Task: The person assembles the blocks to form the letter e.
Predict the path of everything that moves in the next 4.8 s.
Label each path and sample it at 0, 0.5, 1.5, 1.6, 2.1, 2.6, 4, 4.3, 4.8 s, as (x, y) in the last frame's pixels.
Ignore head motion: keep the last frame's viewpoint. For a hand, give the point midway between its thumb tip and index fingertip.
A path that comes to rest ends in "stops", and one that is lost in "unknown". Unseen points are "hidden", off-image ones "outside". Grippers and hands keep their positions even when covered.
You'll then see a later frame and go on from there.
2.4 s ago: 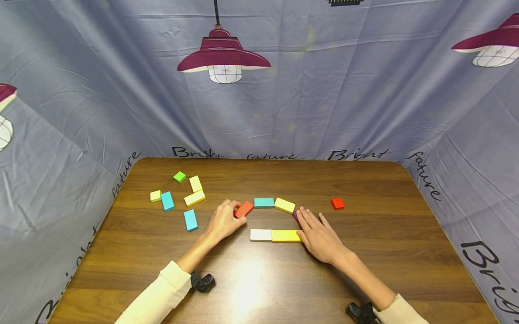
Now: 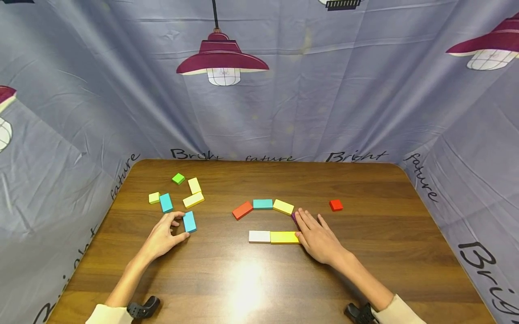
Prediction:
light blue rectangular block: (190, 221) (191, 222) (235, 231) stops
left hand: (190, 225) (197, 222) (239, 232) (240, 234) (238, 233) (237, 231) (149, 196) (151, 197) (154, 197)

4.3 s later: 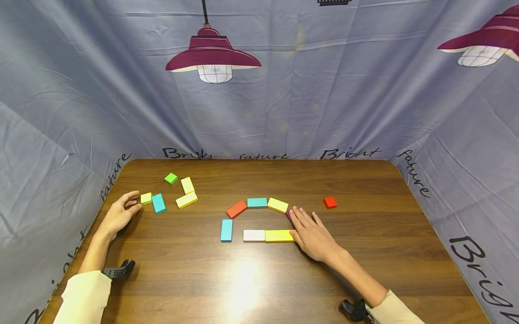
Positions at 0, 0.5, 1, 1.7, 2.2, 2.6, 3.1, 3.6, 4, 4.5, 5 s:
small pale green square block: (146, 198) (146, 198) (142, 193) (201, 199) (231, 221) (236, 231) stops
left hand: (143, 198) (146, 197) (143, 194) (203, 201) (233, 224) (239, 233) (240, 235) (241, 237) (241, 237) (241, 237) (224, 223)

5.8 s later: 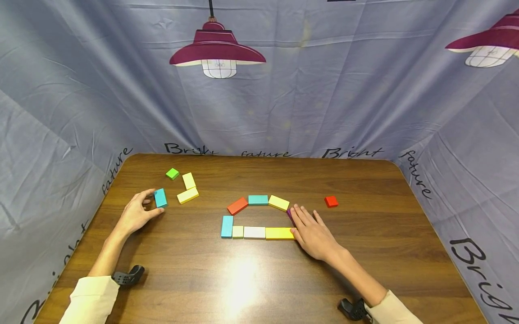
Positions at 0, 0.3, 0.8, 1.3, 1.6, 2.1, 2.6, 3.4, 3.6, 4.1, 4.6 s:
light blue rectangular block: (161, 198) (161, 198) (161, 200) (192, 215) (216, 233) (230, 253) (230, 251) stops
left hand: (162, 200) (162, 197) (164, 200) (197, 216) (221, 237) (235, 255) stops

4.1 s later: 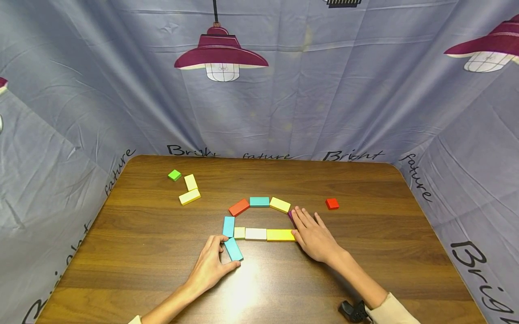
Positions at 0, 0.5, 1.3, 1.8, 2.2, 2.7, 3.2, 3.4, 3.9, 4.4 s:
left hand: (239, 253) (239, 253) (239, 253) (239, 253) (236, 254) (236, 253) (236, 253) (236, 253) (233, 249) (189, 201)

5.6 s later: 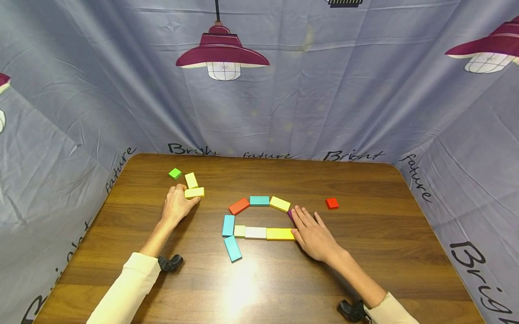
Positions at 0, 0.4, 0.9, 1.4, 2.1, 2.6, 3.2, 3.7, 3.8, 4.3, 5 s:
yellow rectangular block: (195, 193) (195, 195) (203, 202) (232, 229) (251, 266) (251, 268) stops
left hand: (195, 194) (194, 198) (201, 205) (231, 230) (251, 264) (250, 267) (249, 263) stops

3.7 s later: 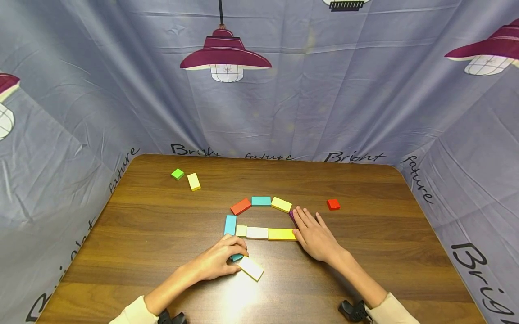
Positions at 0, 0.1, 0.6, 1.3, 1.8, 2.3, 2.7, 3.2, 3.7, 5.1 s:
yellow rectangular block: (194, 182) (194, 182) (194, 182) (194, 182) (194, 182) (194, 183) (197, 183) (217, 194) (256, 232) (278, 276)
left hand: (249, 263) (248, 264) (248, 265) (248, 261) (206, 192) (196, 180) (199, 182) (219, 195) (260, 234) (278, 280)

